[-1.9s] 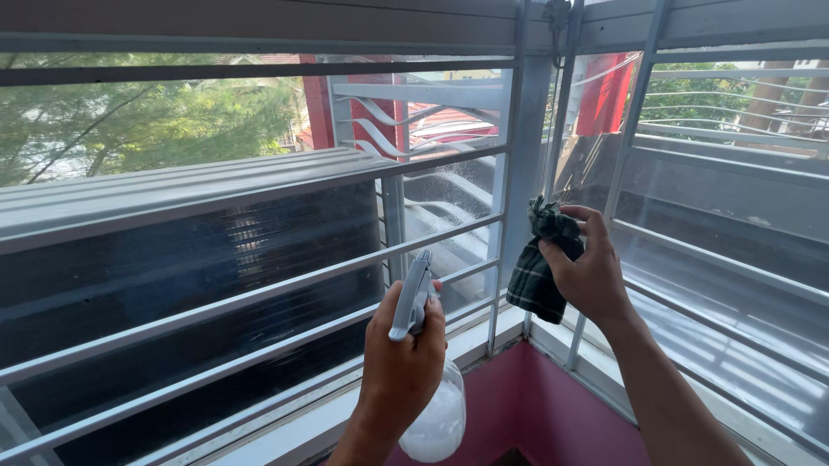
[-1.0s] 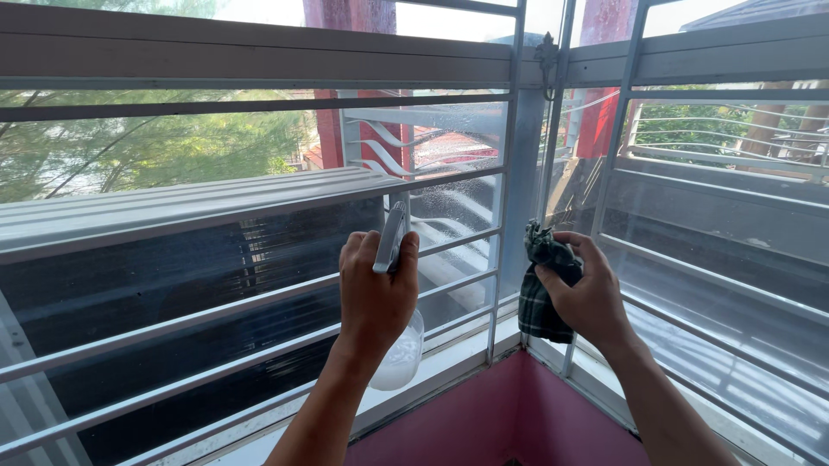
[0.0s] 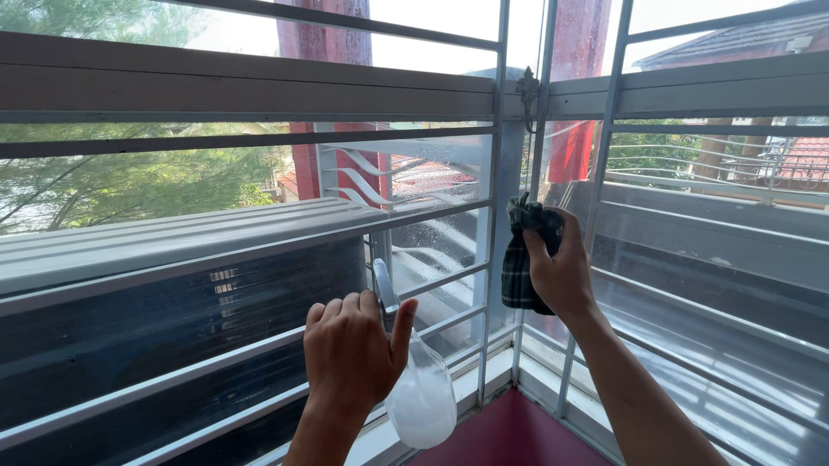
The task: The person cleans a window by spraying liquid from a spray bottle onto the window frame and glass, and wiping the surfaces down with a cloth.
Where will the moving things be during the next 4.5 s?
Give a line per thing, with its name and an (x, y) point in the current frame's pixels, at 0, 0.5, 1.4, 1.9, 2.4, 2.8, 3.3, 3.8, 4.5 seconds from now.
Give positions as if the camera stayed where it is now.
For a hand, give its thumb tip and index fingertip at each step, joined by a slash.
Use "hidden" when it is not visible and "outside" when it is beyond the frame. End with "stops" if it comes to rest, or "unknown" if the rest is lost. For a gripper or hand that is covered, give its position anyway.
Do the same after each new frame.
dark green plaid cloth: (527, 256) (480, 262) (480, 263) (518, 208) (496, 167) (480, 160) (516, 164) (466, 165) (457, 183)
left hand: (412, 303)/(372, 334) (395, 304)/(366, 326) (397, 305)/(369, 330) (393, 307)/(371, 327) (400, 306)/(374, 309) (390, 261)/(387, 237) (378, 226)/(362, 237) stops
right hand: (529, 232)/(545, 213) (490, 223)/(483, 227) (491, 231)/(486, 236) (506, 200)/(535, 182) (496, 198)/(497, 170) (461, 194)/(469, 154) (490, 185)/(520, 150) (450, 202)/(453, 168) (439, 232)/(442, 188)

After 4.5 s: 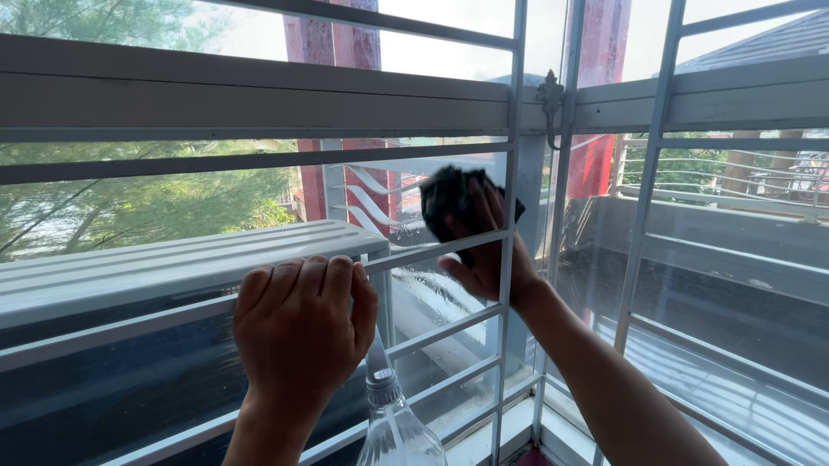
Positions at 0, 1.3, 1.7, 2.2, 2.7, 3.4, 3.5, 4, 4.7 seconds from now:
dark green plaid cloth: (462, 207) (512, 186) (462, 237) (458, 286) (521, 216) (509, 286) (509, 287) (473, 304) (499, 291)
left hand: (356, 265)/(340, 283) (353, 270)/(335, 282) (351, 268)/(334, 280) (356, 274)/(337, 280) (348, 312)/(346, 256) (321, 339)/(332, 266) (321, 340)/(332, 267) (334, 338)/(336, 268) (335, 353)/(341, 289)
right hand: (441, 264)/(444, 214) (485, 212)/(527, 169) (445, 281)/(442, 247) (452, 329)/(450, 308) (492, 254)/(513, 215) (503, 332)/(504, 292) (499, 326)/(500, 289) (477, 343)/(465, 317) (489, 300)/(498, 273)

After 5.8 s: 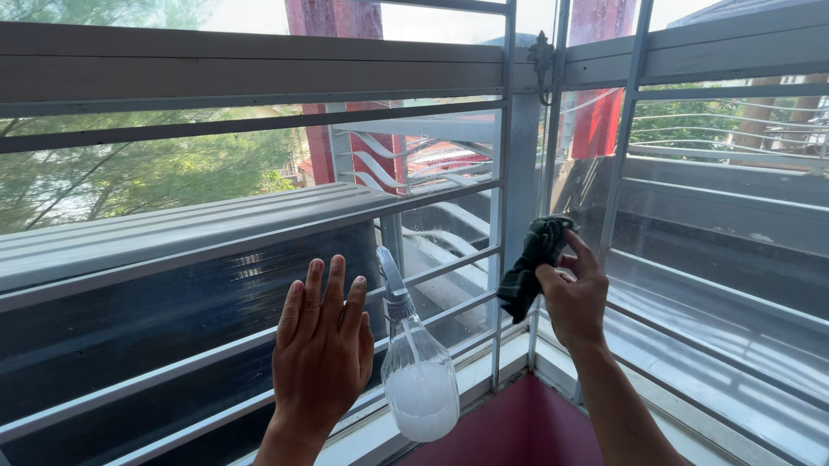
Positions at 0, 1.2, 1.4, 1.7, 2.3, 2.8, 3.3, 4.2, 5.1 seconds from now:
dark green plaid cloth: (534, 267) (472, 200) (464, 184) (441, 176) (454, 222) (454, 242) (442, 280) (453, 288) (443, 299)
left hand: (367, 319)/(360, 283) (372, 316)/(359, 258) (373, 305)/(368, 247) (365, 279)/(352, 221) (357, 280)/(352, 222) (358, 278)/(351, 227) (364, 316)/(358, 266) (364, 323)/(356, 272) (361, 343)/(352, 289)
right hand: (543, 268)/(564, 230) (424, 247)/(473, 204) (413, 237)/(462, 187) (398, 233)/(436, 177) (424, 271)/(444, 223) (444, 293)/(441, 253) (458, 309)/(439, 291) (444, 317)/(456, 287) (444, 339)/(432, 303)

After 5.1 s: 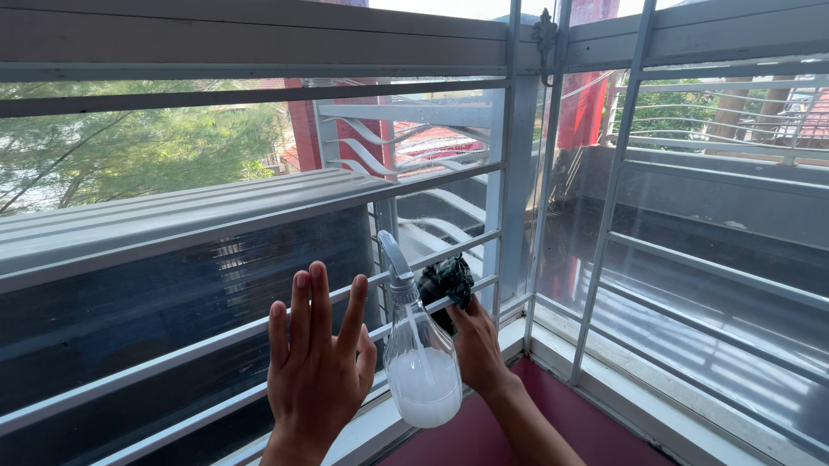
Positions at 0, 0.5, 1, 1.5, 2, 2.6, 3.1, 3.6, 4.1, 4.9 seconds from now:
clear plastic spray bottle: (416, 338) (416, 338) (416, 338) (416, 338) (416, 338) (416, 338) (416, 338) (427, 332) (384, 354) (347, 367)
dark green plaid cloth: (446, 287) (476, 266) (445, 286) (470, 279) (470, 290) (497, 319) (517, 359) (514, 365) (504, 369) (512, 368)
left hand: (366, 333)/(358, 278) (372, 375)/(371, 325) (369, 370)/(368, 322) (365, 373)/(365, 324) (367, 375)/(365, 325) (364, 376)/(362, 328) (389, 413)/(378, 378) (469, 369)/(392, 314) (420, 400)/(348, 341) (448, 464)/(425, 438)
right hand: (447, 327)/(435, 291) (445, 300)/(467, 273) (419, 344)/(426, 295) (451, 312)/(463, 300) (458, 314)/(487, 292) (521, 325)/(518, 314) (536, 370)/(545, 356) (527, 376)/(527, 348) (518, 382)/(516, 352) (529, 380)/(529, 351)

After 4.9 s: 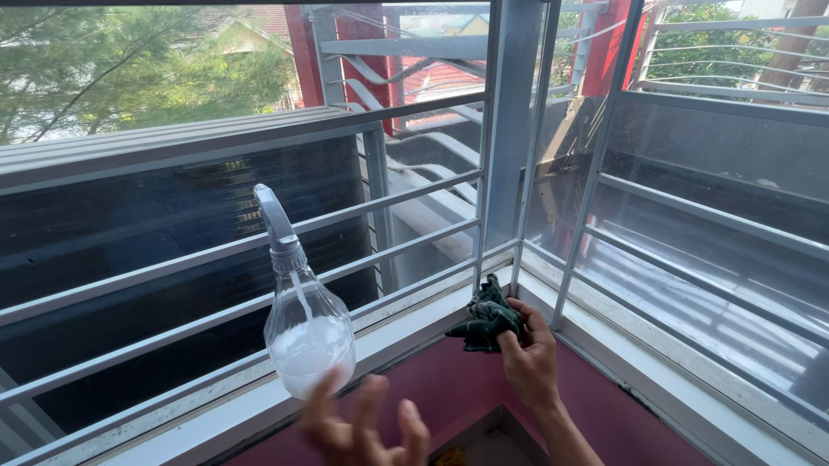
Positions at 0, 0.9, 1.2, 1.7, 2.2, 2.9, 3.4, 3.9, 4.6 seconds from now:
dark green plaid cloth: (488, 318) (433, 270) (462, 259) (430, 278) (478, 314) (489, 249) (469, 274) (484, 288) (451, 294)
left hand: (402, 403)/(375, 377) (394, 336)/(399, 294) (394, 336)/(399, 295) (397, 341)/(395, 297) (395, 340)/(394, 295) (409, 333)/(405, 294) (408, 333)/(405, 293) (400, 345)/(403, 302) (408, 412)/(415, 391)
right hand: (504, 330)/(508, 302) (411, 290)/(441, 262) (439, 269)/(473, 248) (409, 299)/(430, 276) (469, 331)/(469, 310) (483, 273)/(490, 238) (482, 287)/(464, 270) (498, 300)/(482, 281) (460, 308)/(448, 284)

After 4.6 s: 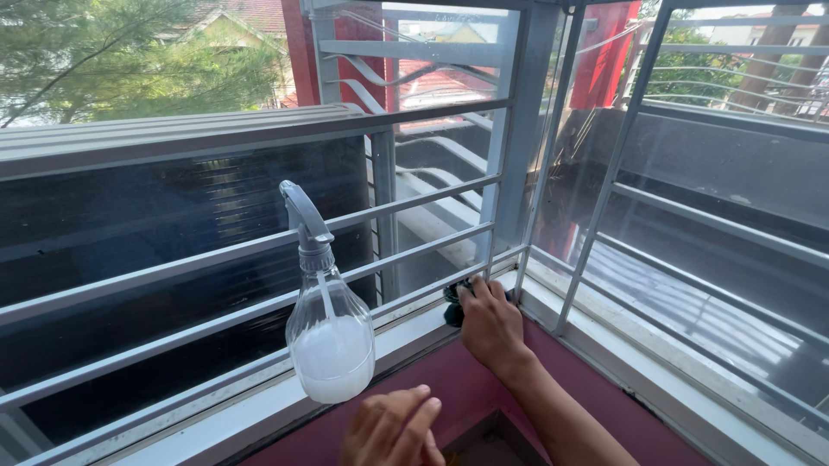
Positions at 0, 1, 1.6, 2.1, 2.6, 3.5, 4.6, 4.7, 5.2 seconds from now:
clear plastic spray bottle: (325, 307) (325, 307) (325, 307) (325, 307) (325, 307) (336, 314) (310, 425) (312, 443) (252, 444)
dark green plaid cloth: (460, 302) (415, 328) (456, 345) (424, 368) (418, 370) (416, 366) (427, 368) (430, 369) (462, 329)
left hand: (422, 421)/(430, 399) (283, 333)/(286, 306) (300, 328)/(296, 304) (312, 328)/(296, 300) (318, 329)/(298, 298) (360, 281)/(317, 258) (300, 346)/(286, 310) (307, 378)/(285, 321) (257, 356)/(247, 285)
right hand: (469, 316)/(456, 291) (414, 343)/(422, 334) (452, 317)/(465, 308) (418, 363)/(410, 325) (421, 372)/(404, 332) (416, 363)/(399, 334) (429, 362)/(410, 331) (434, 358)/(413, 332) (462, 310)/(441, 284)

